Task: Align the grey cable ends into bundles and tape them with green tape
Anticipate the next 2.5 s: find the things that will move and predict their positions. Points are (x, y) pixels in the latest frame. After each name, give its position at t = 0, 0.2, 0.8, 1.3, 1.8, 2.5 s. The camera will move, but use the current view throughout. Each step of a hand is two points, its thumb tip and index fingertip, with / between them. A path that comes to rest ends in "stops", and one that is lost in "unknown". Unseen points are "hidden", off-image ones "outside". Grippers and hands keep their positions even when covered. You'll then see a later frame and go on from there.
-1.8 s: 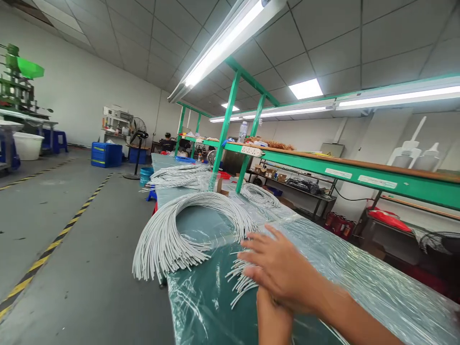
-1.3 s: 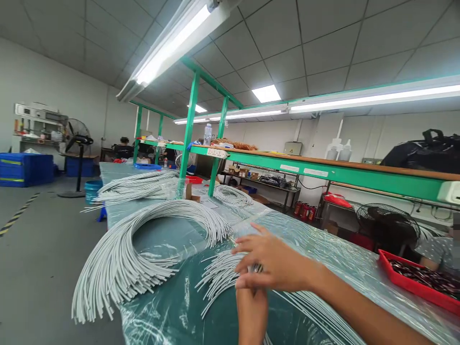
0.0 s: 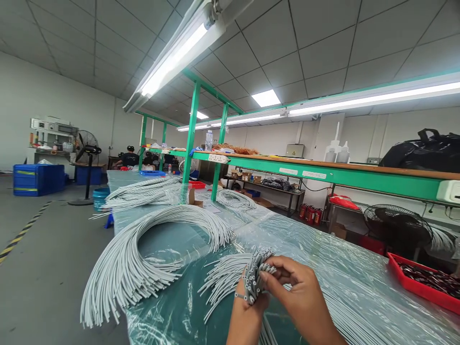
bundle of grey cables: (256, 276) (258, 279) (265, 269) (272, 269) (271, 268) (273, 274)
left hand: (269, 287)/(267, 268) (272, 279)/(270, 267) (265, 277)/(267, 271) (269, 280)/(262, 259) (270, 274)/(261, 259) (272, 283)/(270, 264)
right hand: (262, 272)/(262, 272) (267, 271)/(268, 268) (279, 279)/(287, 261) (280, 286)/(283, 246) (276, 276)/(276, 240) (298, 277)/(287, 258)

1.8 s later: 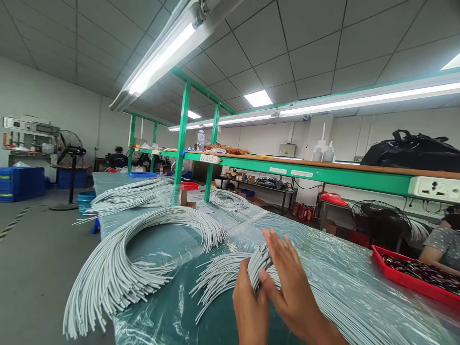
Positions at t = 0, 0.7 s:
right hand: (262, 273)/(262, 239) (283, 273)/(272, 256)

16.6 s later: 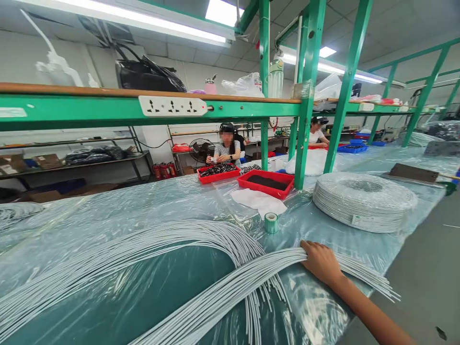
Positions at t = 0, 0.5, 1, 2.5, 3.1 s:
bundle of grey cables: (241, 284) (244, 265) (285, 245) (284, 248) (281, 247)
right hand: (307, 253)/(303, 252) (291, 254)/(292, 242) (420, 272)/(406, 258) (398, 259)/(375, 244) (383, 258)/(369, 241)

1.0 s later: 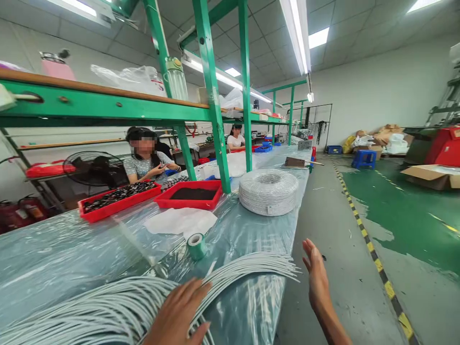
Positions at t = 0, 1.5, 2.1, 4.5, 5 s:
left hand: (219, 310)/(224, 277) (269, 258)/(270, 261) (276, 261)/(277, 262) unknown
right hand: (312, 251)/(304, 240) (299, 247)/(286, 236) (292, 249)/(282, 236) unknown

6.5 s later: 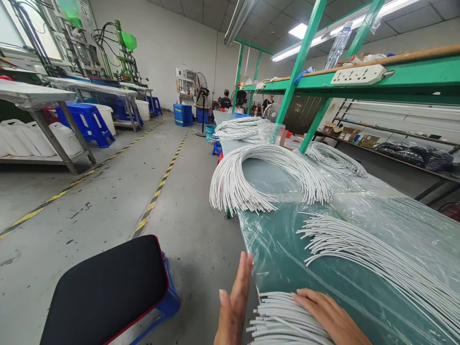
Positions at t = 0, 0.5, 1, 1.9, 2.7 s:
bundle of grey cables: (291, 321) (293, 330) (292, 329) (291, 328) (306, 334)
left hand: (225, 285)/(247, 259) (252, 300)/(264, 261) (229, 274)/(261, 256) (239, 292)/(260, 284) (248, 323)/(254, 308)

